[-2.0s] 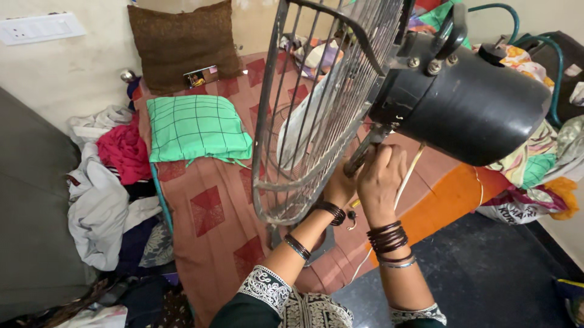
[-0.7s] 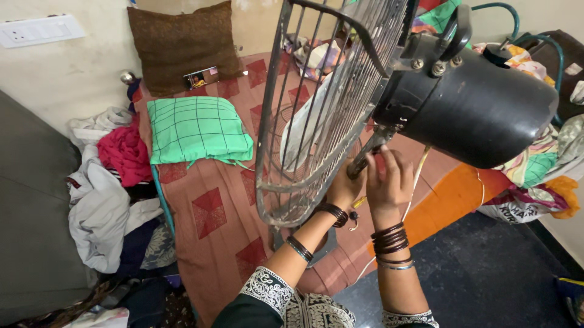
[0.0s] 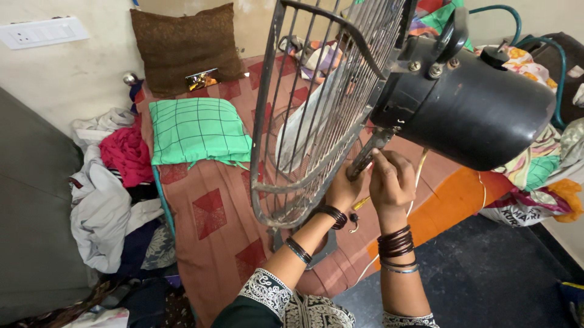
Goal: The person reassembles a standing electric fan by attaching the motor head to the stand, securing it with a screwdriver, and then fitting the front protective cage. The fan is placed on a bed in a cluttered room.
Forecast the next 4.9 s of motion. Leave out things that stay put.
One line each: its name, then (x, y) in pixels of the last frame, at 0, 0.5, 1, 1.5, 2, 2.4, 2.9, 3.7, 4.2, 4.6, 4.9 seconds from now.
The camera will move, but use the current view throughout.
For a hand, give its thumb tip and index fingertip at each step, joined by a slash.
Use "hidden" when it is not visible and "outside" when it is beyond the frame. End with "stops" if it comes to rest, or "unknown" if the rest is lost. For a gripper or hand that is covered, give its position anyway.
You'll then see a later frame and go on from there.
black standing fan with wire cage: (387, 98) (380, 97) (378, 94) (354, 90) (331, 68) (335, 49) (342, 72) (374, 96) (390, 100) stops
yellow screwdriver: (360, 203) (360, 203) (360, 203) (360, 203) (360, 203) (369, 195) (389, 174) (381, 188) (384, 190) (384, 185) (382, 181)
left hand: (364, 170)/(358, 167) (363, 170)/(352, 177) (363, 166)/(353, 174) (362, 160)/(347, 176) (361, 148)/(346, 163) (369, 147)/(354, 159) (364, 155)/(349, 168) (361, 163)/(359, 157) (363, 166)/(355, 171) (363, 166)/(353, 174) (362, 165)/(356, 169)
right hand: (378, 156)/(376, 151) (376, 159)/(373, 154) (377, 163)/(379, 152) (396, 201)/(399, 201) (360, 196)/(361, 194) (356, 187)/(357, 185) (394, 189)/(398, 183) (384, 198)/(391, 195) (384, 199)/(389, 201) (386, 196)/(391, 195) (384, 194)/(387, 191)

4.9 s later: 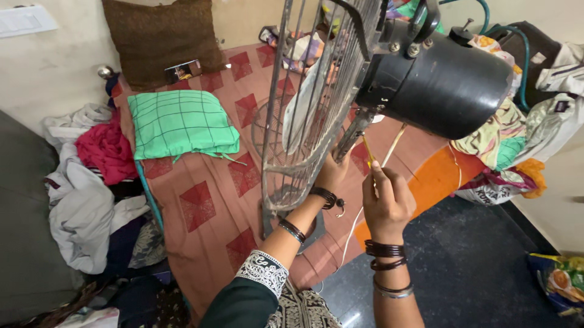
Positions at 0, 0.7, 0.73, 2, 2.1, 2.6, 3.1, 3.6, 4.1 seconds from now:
right hand: (373, 169)/(376, 165) (371, 168)/(384, 164) (372, 168)/(385, 164) (368, 163)/(379, 173) (368, 166)/(383, 164) (370, 163)/(379, 177) (368, 166)/(378, 171) (372, 167)/(387, 161) (366, 163)/(373, 173)

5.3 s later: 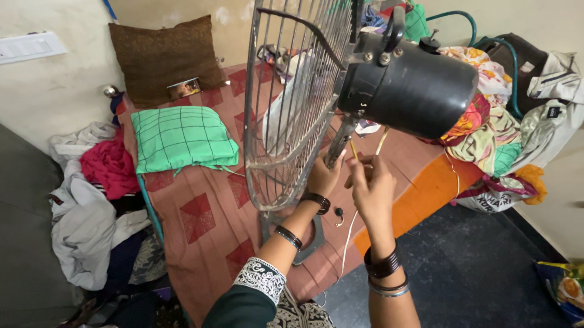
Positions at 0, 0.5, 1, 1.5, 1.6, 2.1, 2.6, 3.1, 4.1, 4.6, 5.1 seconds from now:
black standing fan with wire cage: (354, 89) (355, 88) (351, 88) (344, 92) (340, 92) (332, 88) (336, 91) (346, 97) stops
yellow screwdriver: (355, 155) (357, 154) (359, 162) (354, 157) (356, 159) (355, 152) (352, 158) (353, 163) (356, 167) (351, 159) (353, 164)
left hand: (343, 152)/(338, 152) (343, 152)/(337, 155) (342, 151)/(339, 153) (343, 154)/(334, 160) (342, 154)/(329, 166) (339, 152)/(328, 165) (337, 153)/(329, 163) (338, 156)/(333, 160) (340, 158)/(333, 167) stops

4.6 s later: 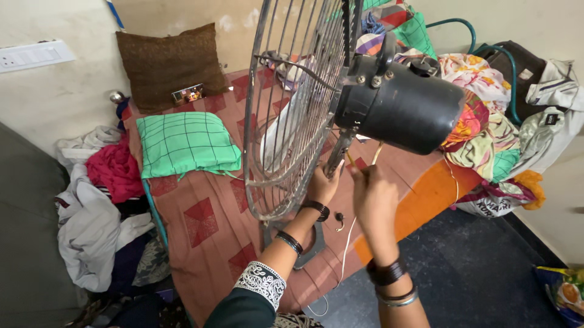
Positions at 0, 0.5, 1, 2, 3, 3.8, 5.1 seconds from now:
right hand: (355, 170)/(363, 177) (355, 175)/(363, 178) (351, 170)/(359, 173) (353, 175)/(361, 178) (356, 173)/(363, 174) (351, 167)/(356, 178) (352, 178)/(344, 172)

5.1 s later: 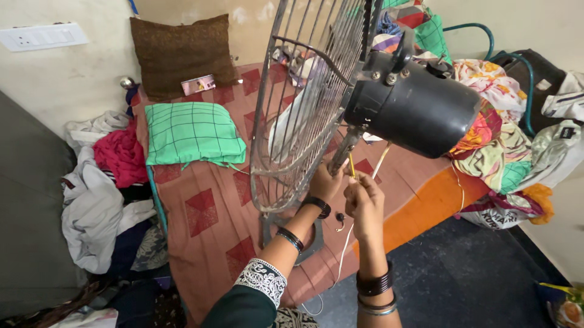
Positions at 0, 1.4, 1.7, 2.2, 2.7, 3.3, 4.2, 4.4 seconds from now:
right hand: (355, 181)/(348, 174) (357, 179)/(363, 169) (356, 178)/(363, 168) (356, 179)/(361, 172) (350, 175)/(357, 179) (359, 166)/(355, 169) (357, 173)/(350, 171) (360, 175)/(351, 173)

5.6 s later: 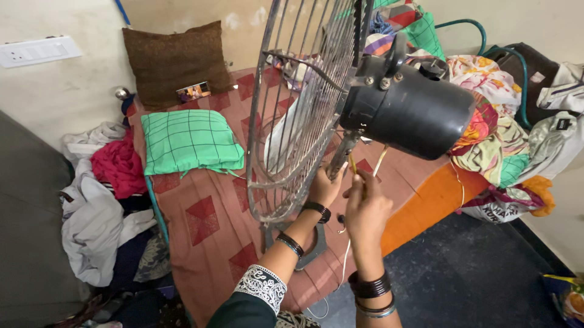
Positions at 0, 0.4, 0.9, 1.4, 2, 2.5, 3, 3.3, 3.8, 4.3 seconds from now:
left hand: (345, 166)/(338, 176) (344, 166)/(336, 173) (344, 164)/(338, 167) (343, 162)/(338, 158) (343, 163)/(340, 171) (344, 164)/(335, 174) (344, 168)/(334, 180) (345, 167)/(333, 179) (344, 167)/(334, 175) (343, 165)/(336, 172)
right hand: (356, 178)/(357, 173) (359, 181)/(366, 181) (351, 179)/(357, 182) (356, 174)/(358, 180) (359, 176)/(346, 177) (355, 183)/(350, 180) (358, 180)/(363, 177) (357, 175)/(361, 176) (354, 177)/(362, 180) (361, 175)/(363, 181)

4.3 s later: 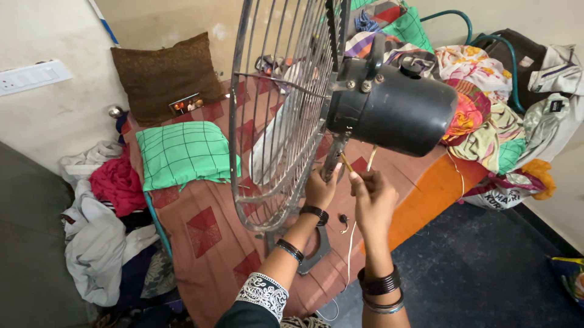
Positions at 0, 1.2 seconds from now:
yellow screwdriver: (348, 166) (350, 179)
right hand: (355, 174)/(358, 180) (348, 184)/(353, 176)

